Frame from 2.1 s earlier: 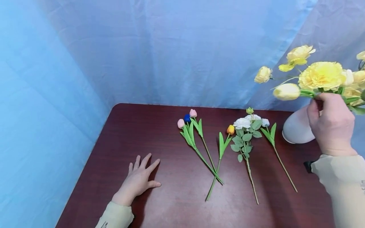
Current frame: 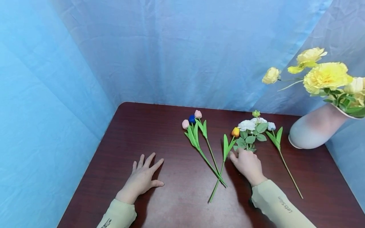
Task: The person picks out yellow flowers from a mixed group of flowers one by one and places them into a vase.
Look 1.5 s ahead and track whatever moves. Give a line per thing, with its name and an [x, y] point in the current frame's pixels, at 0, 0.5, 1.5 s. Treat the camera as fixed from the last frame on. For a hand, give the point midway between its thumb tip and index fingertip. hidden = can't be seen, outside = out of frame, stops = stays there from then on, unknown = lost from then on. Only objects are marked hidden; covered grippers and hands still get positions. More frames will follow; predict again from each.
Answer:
orange-yellow tulip: [226, 153] [217, 144] [232, 128]
right hand: [234, 156] [224, 153] [248, 120]

